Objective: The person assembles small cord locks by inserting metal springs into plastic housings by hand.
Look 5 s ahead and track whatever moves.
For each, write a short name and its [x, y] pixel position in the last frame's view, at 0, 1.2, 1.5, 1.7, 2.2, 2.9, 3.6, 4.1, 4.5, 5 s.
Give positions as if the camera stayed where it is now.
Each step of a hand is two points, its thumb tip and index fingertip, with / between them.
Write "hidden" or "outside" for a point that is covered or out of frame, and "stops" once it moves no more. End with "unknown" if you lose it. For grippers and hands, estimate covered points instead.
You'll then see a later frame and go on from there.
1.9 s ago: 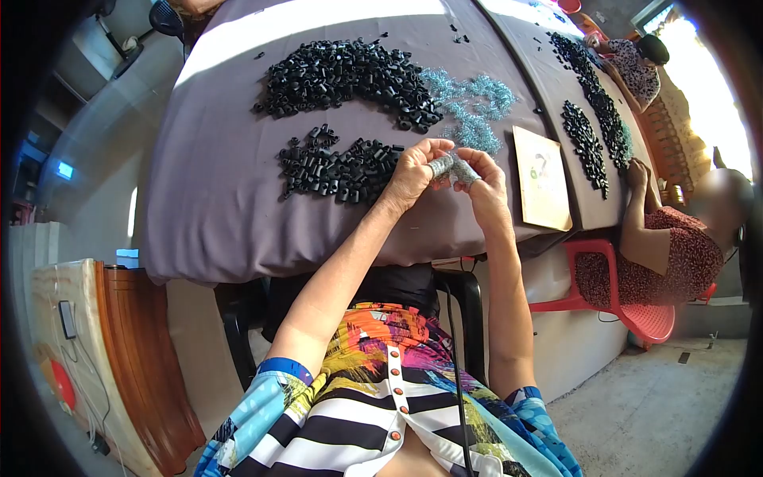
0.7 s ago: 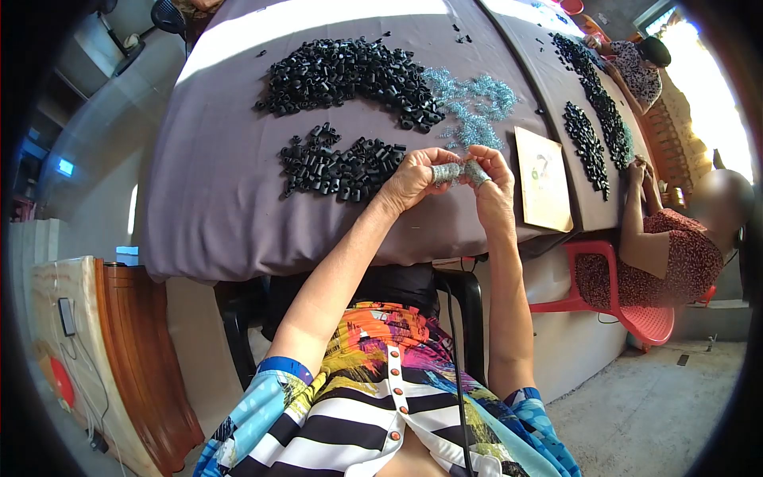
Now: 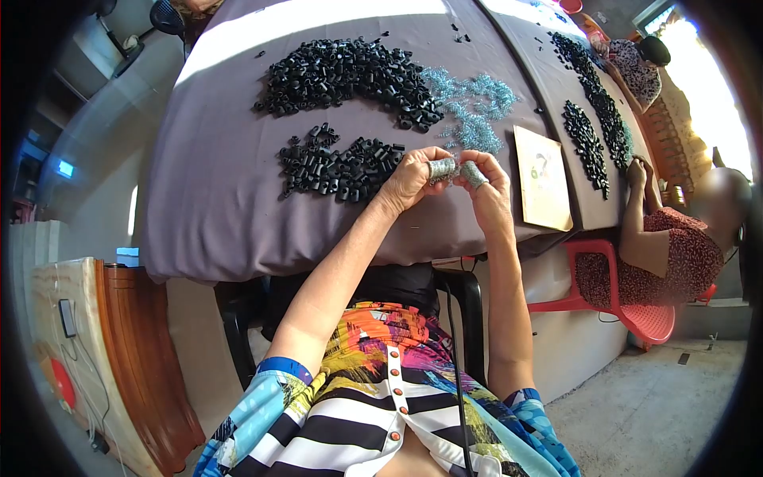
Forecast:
right hand: [467, 165]/[461, 155] [468, 160]/[465, 157] [470, 172]/[467, 151] [474, 175]/[465, 151] [464, 169]/[463, 162] [469, 165]/[465, 163] [465, 171]/[466, 160] [469, 174]/[463, 158] [464, 163]/[463, 167] [471, 175]/[468, 171]

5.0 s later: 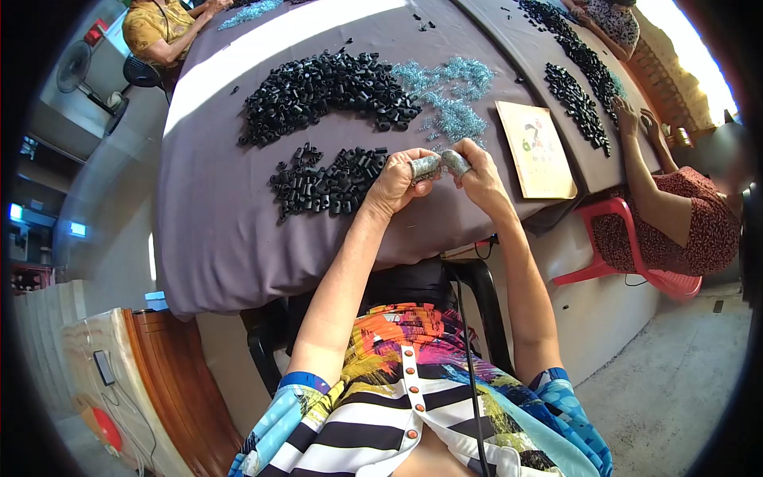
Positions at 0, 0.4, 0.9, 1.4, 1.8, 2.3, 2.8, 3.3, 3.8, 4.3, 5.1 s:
left hand: [429, 158]/[440, 158] [439, 172]/[447, 170] [438, 167]/[445, 164] [426, 160]/[435, 150] [426, 159]/[435, 150] [432, 162]/[440, 156] [429, 161]/[438, 156] stops

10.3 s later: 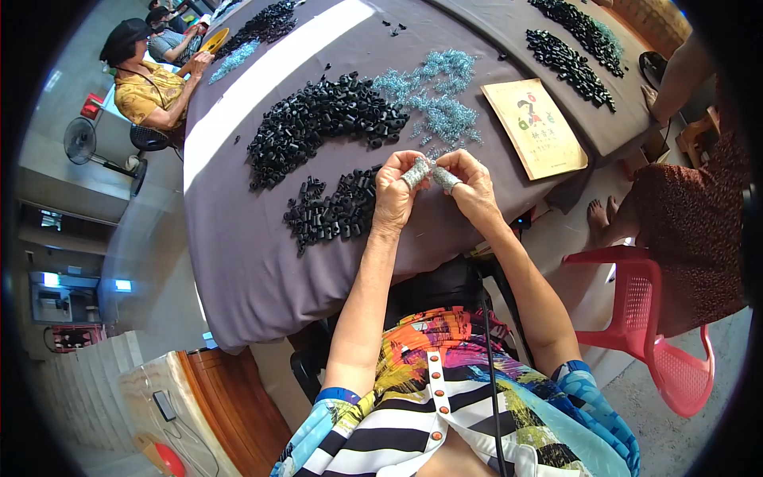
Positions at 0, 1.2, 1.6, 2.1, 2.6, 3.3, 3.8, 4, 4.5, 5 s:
right hand: [440, 175]/[438, 168] [444, 169]/[441, 154] [441, 172]/[441, 177] [443, 177]/[438, 168] [456, 171]/[447, 157] [437, 175]/[434, 168] [436, 181]/[437, 171] [438, 178]/[441, 169] [438, 178]/[434, 170] [447, 185]/[439, 169]

